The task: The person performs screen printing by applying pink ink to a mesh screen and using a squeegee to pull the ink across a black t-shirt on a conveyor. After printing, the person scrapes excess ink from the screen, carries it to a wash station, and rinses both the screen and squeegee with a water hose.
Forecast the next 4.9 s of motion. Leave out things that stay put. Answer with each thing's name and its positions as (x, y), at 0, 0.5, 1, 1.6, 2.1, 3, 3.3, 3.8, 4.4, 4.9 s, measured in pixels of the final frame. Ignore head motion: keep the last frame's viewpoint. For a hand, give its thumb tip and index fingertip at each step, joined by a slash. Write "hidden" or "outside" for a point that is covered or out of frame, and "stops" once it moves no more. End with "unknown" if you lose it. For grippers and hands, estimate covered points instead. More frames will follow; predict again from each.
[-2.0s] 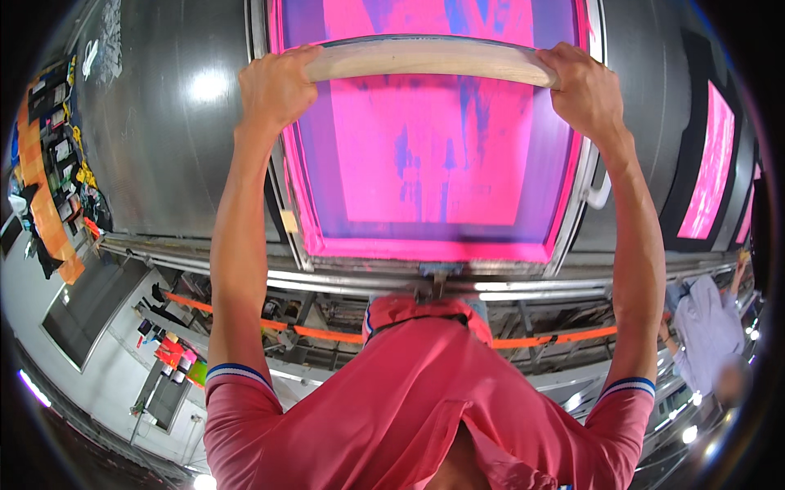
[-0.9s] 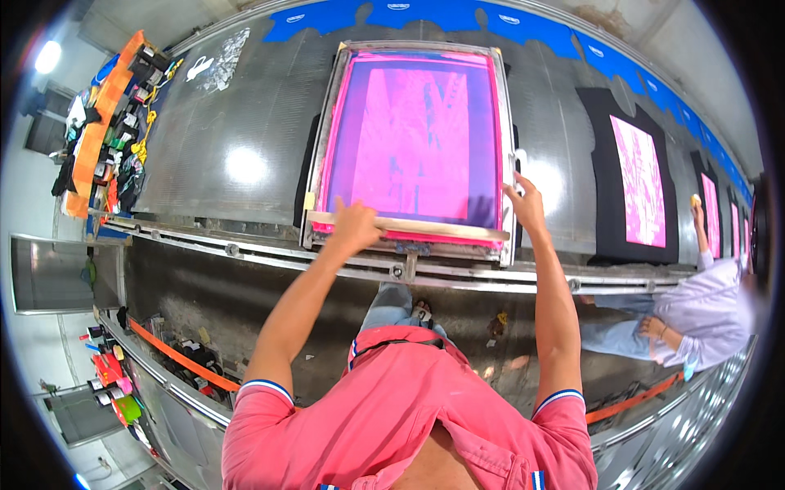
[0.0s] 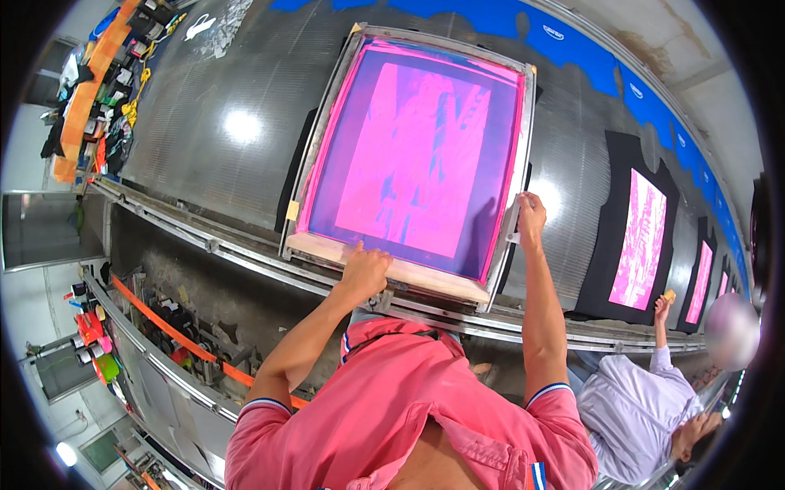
wooden squeegee: (386, 268) (403, 271) (313, 243) (193, 213) (203, 202) (216, 187) (211, 184) (246, 71) (241, 99) (196, 216)
pink-inked screen frame: (415, 159) (429, 162) (346, 122) (229, 130) (223, 134) stops
left hand: (376, 273)/(387, 261) (392, 279)/(395, 272) (302, 252)/(305, 245) (184, 210)/(193, 207) (195, 201)/(200, 199) (210, 234)/(212, 245) (205, 236)/(209, 244) (204, 249)/(209, 255) (206, 247)/(212, 254) (211, 235)/(215, 239)
right hand: (522, 196)/(522, 195) (552, 192)/(548, 190) (477, 144)/(481, 137) (269, 144)/(281, 142) (252, 154)/(272, 145) (216, 197)/(231, 179) (210, 187)/(226, 178) (249, 76)/(260, 63) (249, 103)/(250, 98) (206, 230)/(203, 216)

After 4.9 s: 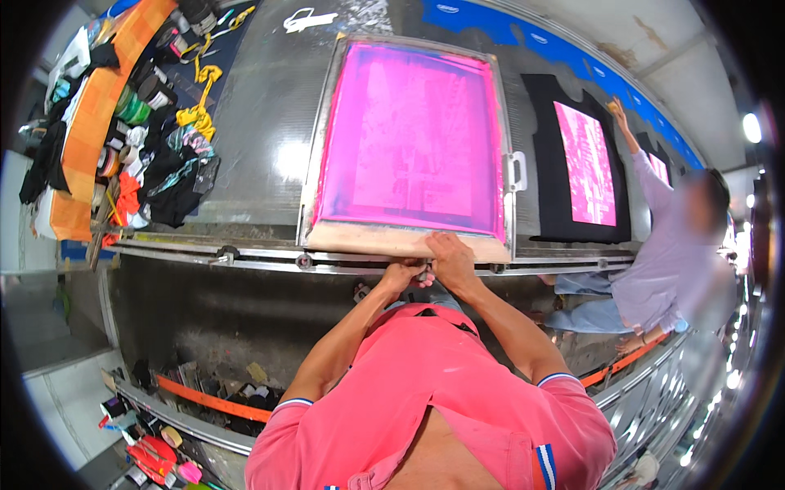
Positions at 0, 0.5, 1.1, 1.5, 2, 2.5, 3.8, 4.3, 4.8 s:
wooden squeegee: (407, 243) (421, 140) (413, 55) (410, 163) (405, 244) (417, 94) (417, 239) (459, 130) hidden
left hand: (424, 264)/(430, 268) (421, 270)/(426, 277) (419, 289)/(422, 296) (418, 271)/(423, 278) (418, 259)/(419, 250) (408, 283)/(413, 289) (415, 257)/(417, 257) (407, 277)/(407, 284) (223, 395)/(223, 395)
right hand: (436, 255)/(431, 238) (450, 146)/(440, 140) (432, 63)/(422, 54) (433, 165)/(421, 155) (425, 256)/(420, 243) (432, 100)/(425, 88) (439, 249)/(433, 236) (432, 215)/(424, 196) (285, 243)/(271, 226)

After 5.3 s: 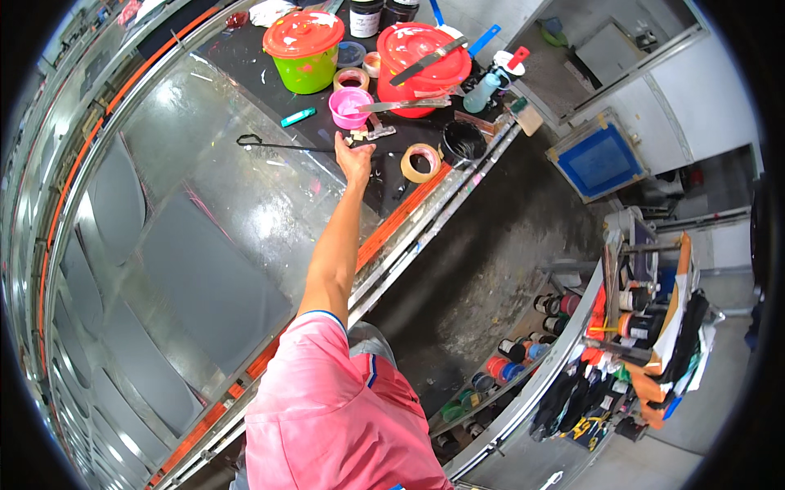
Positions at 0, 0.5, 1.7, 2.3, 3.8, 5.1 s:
pink ink cup: (351, 107) (349, 101) (479, 306) (517, 478) outside outside
metal ink spatula: (402, 105) (403, 110) (429, 362) (462, 474) outside outside
left hand: (372, 147)/(338, 135) (374, 120)/(335, 112) (430, 312)/(449, 278) (496, 451)/(515, 438) (473, 480)/(485, 474) outside/(473, 482)
right hand: (530, 447)/(544, 450) (565, 445)/(576, 453) outside outside outside outside

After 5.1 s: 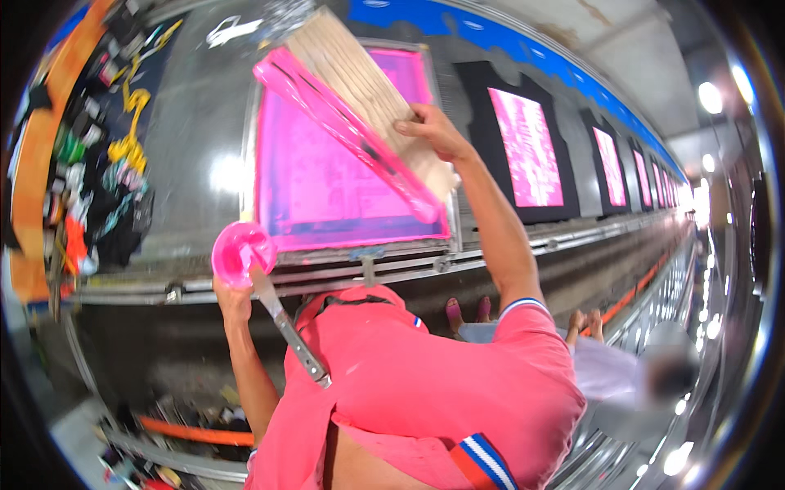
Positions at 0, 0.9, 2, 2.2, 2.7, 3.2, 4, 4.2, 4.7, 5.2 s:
wooden squeegee: (362, 113) (504, 65) (480, 81) (423, 80) (357, 128) (351, 139) (342, 219) (343, 214) (345, 138) (447, 91)
pink ink cup: (243, 255) (333, 160) (352, 104) (320, 112) (227, 167) (225, 213) (214, 238) (212, 240) (214, 238) (294, 187)
metal ink spatula: (285, 325) (348, 230) (403, 216) (370, 216) (264, 279) (269, 314) (257, 334) (253, 334) (252, 325) (311, 263)
left hand: (260, 270)/(239, 242) (330, 195)/(325, 147) (356, 154)/(329, 84) (331, 161)/(305, 99) (244, 190)/(209, 158) (246, 231)/(211, 207) (237, 259)/(202, 232) (231, 260)/(201, 238) (231, 256)/(200, 233) (303, 216)/(278, 178)
right hand: (398, 130)/(395, 121) (486, 84)/(487, 59) (440, 84)/(442, 68) (404, 102)/(408, 89) (376, 131)/(357, 109) (347, 138)/(335, 118) (339, 217)/(325, 198) (338, 215)/(322, 198) (377, 144)/(362, 127) (419, 107)/(415, 87)

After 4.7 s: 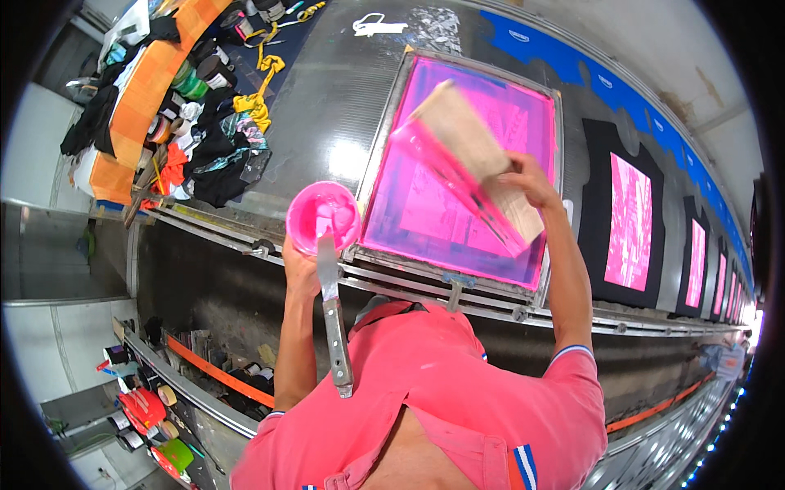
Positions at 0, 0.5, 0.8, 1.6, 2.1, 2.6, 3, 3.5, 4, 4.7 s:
wooden squeegee: (472, 165) (579, 152) (567, 187) (516, 92) (563, 207) (556, 204) hidden hidden hidden (52, 229)
pink-inked screen frame: (466, 169) (466, 169) (466, 169) (466, 169) (466, 169) (456, 171) (446, 170) (378, 157) (168, 144) hidden
pink ink cup: (324, 219) (415, 197) (452, 175) (328, 180) (297, 224) (262, 233) (216, 274) (173, 364) (182, 429) (189, 436)
metal ink spatula: (332, 309) (408, 272) (447, 269) (340, 303) (326, 317) (322, 293) (277, 302) (190, 350) (177, 409) (176, 412)
left hand: (336, 241)/(312, 211) (416, 227)/(401, 184) (447, 215)/(435, 157) (320, 204)/(304, 174) (299, 240)/(284, 231) (271, 248)/(249, 237) (232, 282)/(209, 278) (180, 359)/(173, 368) (180, 421)/(184, 432) (186, 425)/(193, 436)
right hand: (500, 181)/(490, 160) (551, 160)/(552, 140) (536, 173)/(538, 157) (528, 121)/(532, 99) (563, 179)/(571, 166) (505, 198)/(513, 185) (439, 199)/(447, 182) (362, 214)/(372, 195) (233, 234)/(240, 212) unknown

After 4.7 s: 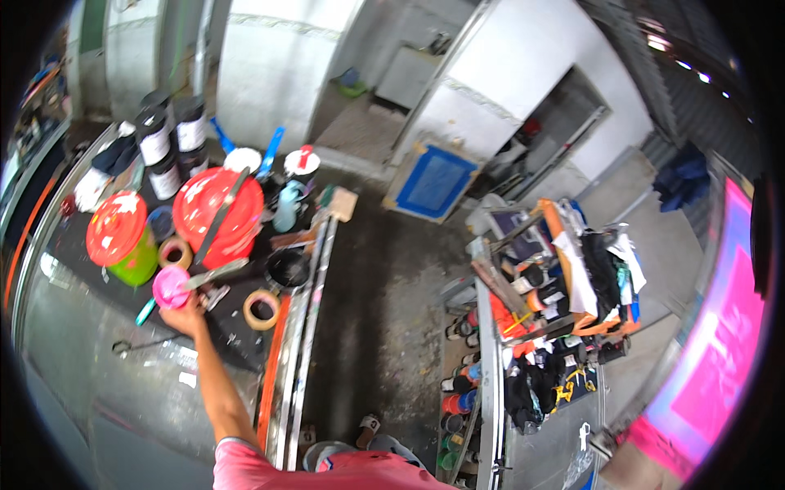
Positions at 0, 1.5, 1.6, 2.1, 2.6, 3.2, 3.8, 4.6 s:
wooden squeegee: (644, 472) (393, 133) (381, 136) (292, 110) (232, 93) (171, 81) (129, 80) (84, 85)
pink-inked screen frame: (711, 349) (380, 151) (370, 151) (290, 126) (218, 92) (164, 94) (120, 93) (77, 94)
left hand: (192, 290)/(174, 295) (355, 134)/(347, 135) (335, 145)/(327, 147) (271, 151)/(267, 157) (196, 98)/(192, 101) (188, 151)/(190, 149) (74, 122)/(73, 125) (52, 131)/(52, 134)
right hand: (656, 480)/(661, 483) (398, 136)/(392, 127) (386, 137)/(379, 131) (311, 119)/(301, 110) (227, 101)/(215, 98) (176, 79)/(172, 79) (132, 79)/(129, 76) (85, 83)/(85, 82)

